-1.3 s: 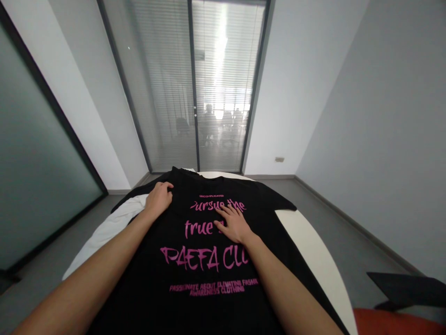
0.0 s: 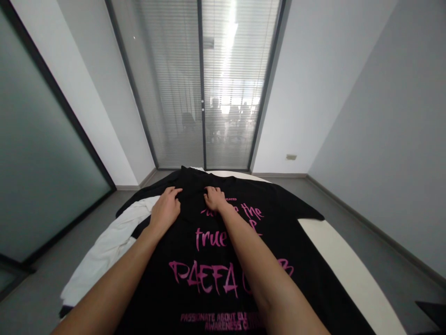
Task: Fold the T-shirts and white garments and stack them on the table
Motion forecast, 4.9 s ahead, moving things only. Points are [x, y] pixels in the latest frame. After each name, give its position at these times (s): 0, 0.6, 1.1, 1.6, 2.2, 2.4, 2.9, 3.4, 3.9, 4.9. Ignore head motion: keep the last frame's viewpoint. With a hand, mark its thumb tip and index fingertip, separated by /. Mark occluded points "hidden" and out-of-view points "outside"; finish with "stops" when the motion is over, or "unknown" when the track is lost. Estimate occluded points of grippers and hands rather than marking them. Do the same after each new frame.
black T-shirt with pink lettering: [226, 257] [226, 256] [227, 258] [234, 258] [240, 258] [240, 259] [239, 260] [241, 262] [245, 267] [254, 281]
left hand: [176, 199]/[181, 190] [184, 196]/[189, 184] [203, 214]/[209, 208] [213, 231]/[215, 219] [220, 243]/[220, 231] [217, 241]/[218, 232] [215, 246]/[216, 238] [203, 285]/[197, 275] outside/[199, 314] outside
right hand: [204, 194]/[205, 188] [203, 191]/[203, 183] [200, 182]/[203, 179] [214, 180]/[211, 178] [219, 185]/[216, 184] [218, 189]/[218, 185] [223, 193]/[222, 182] [218, 207]/[225, 200] [217, 213]/[221, 204] [223, 227]/[219, 220]

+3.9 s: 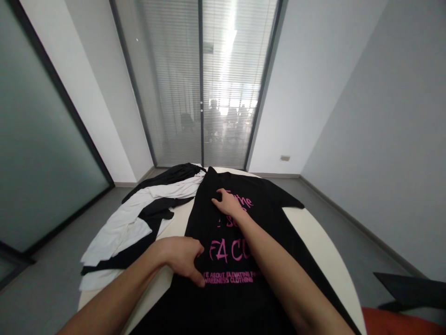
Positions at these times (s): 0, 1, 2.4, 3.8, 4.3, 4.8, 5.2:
left hand: [203, 286]/[196, 267] outside/[244, 332] [239, 307]/[242, 291] [225, 249]/[226, 227] [221, 242]/[220, 219] stops
right hand: [213, 200]/[216, 193] [217, 210]/[214, 205] [219, 209]/[218, 202] [221, 198]/[222, 191] [220, 186]/[219, 180] [215, 182]/[214, 178] [206, 190]/[208, 185]

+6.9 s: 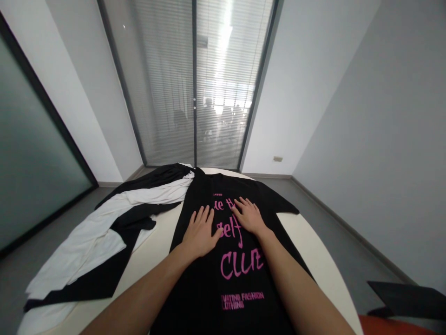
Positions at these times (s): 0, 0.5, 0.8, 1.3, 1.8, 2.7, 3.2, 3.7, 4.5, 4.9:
right hand: [233, 207]/[235, 201] [272, 205]/[278, 204] [282, 208]/[282, 203] [277, 201]/[284, 197] [256, 203]/[252, 197] [254, 199]/[254, 198] [241, 207]/[239, 197] [250, 202]/[251, 199] [231, 211]/[234, 200] [266, 201]/[268, 201]

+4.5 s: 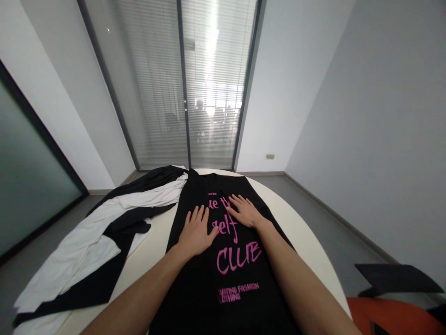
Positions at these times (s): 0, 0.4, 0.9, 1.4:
right hand: [226, 208]/[228, 197] [259, 197]/[261, 197] [257, 199]/[260, 196] [254, 200]/[252, 192]

